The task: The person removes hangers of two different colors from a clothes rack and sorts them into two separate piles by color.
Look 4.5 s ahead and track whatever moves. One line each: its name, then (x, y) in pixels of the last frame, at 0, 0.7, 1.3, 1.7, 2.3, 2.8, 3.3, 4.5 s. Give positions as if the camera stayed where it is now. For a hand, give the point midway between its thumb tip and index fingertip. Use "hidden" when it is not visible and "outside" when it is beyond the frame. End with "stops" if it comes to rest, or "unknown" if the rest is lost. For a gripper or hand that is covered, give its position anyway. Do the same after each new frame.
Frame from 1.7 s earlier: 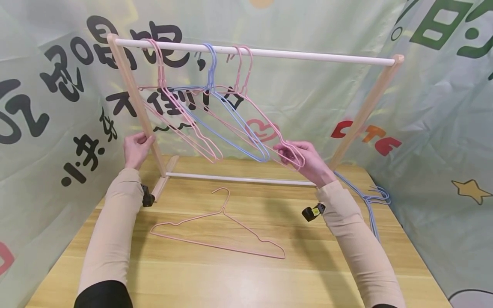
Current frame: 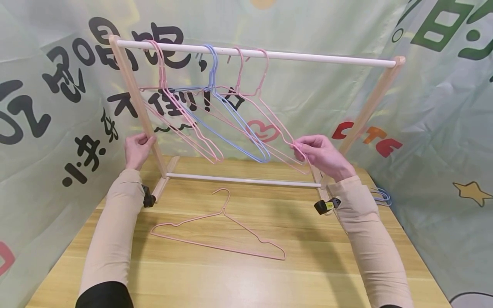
pink wire hanger: (257, 114) (264, 113) (261, 108) (260, 107) (260, 105) (259, 109) (259, 144) (227, 214)
right hand: (298, 147) (306, 148) (297, 149) (295, 149) (296, 146) (297, 149) (300, 171) (274, 223)

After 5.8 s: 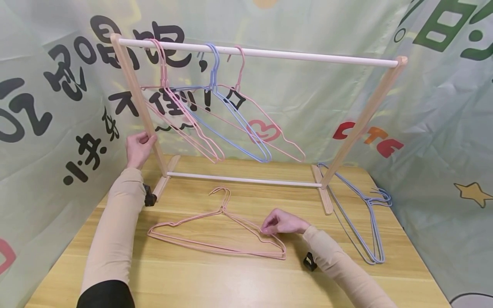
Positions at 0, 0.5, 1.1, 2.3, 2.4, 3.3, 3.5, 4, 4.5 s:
pink wire hanger: (243, 109) (243, 109) (243, 109) (240, 110) (240, 109) (240, 104) (241, 104) (244, 99) (246, 99)
right hand: (267, 235) (278, 195) (295, 138) (285, 138) (285, 138) (287, 144) stops

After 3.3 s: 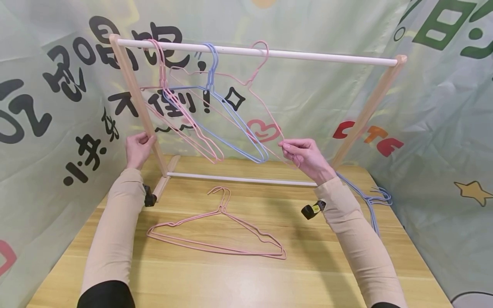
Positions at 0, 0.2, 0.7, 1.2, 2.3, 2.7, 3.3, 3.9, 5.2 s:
pink wire hanger: (240, 104) (240, 104) (243, 99) (246, 99) (254, 125) (253, 142) (247, 168) (234, 211) (218, 228)
right hand: (286, 144) (286, 145) (286, 146) (287, 147) (292, 166) (294, 177) (293, 196) (281, 222) (277, 181)

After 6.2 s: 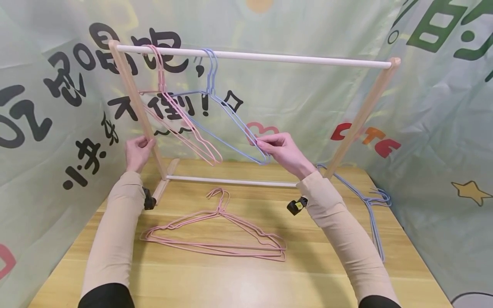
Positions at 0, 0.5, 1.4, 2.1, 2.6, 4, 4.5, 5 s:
blue wire hanger: (219, 117) (223, 116) (221, 110) (219, 106) (224, 113) (250, 158) (280, 161) (339, 158)
right hand: (260, 143) (265, 147) (256, 153) (254, 154) (259, 162) (288, 190) (319, 201) (357, 210)

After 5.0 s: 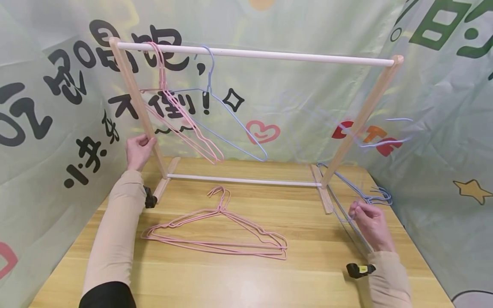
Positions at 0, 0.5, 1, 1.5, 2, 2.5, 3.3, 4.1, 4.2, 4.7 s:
blue wire hanger: (340, 157) (382, 152) (408, 157) (384, 170) (368, 194) (362, 205) (359, 206) stops
right hand: (358, 209) (379, 214) (389, 216) (392, 221) (390, 236) (386, 240) (333, 192) (258, 152) (257, 153) (261, 158)

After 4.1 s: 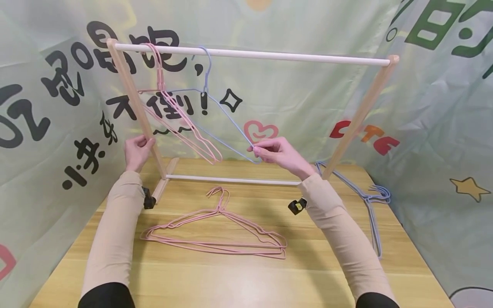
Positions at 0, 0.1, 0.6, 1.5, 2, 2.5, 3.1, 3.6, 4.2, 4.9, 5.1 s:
blue wire hanger: (211, 114) (211, 114) (216, 113) (217, 105) (216, 104) (216, 105) (238, 120) (259, 140) (306, 142) (352, 148) (367, 150)
right hand: (256, 152) (255, 153) (259, 158) (254, 160) (251, 160) (252, 162) (272, 176) (296, 192) (324, 201) (354, 210) (362, 213)

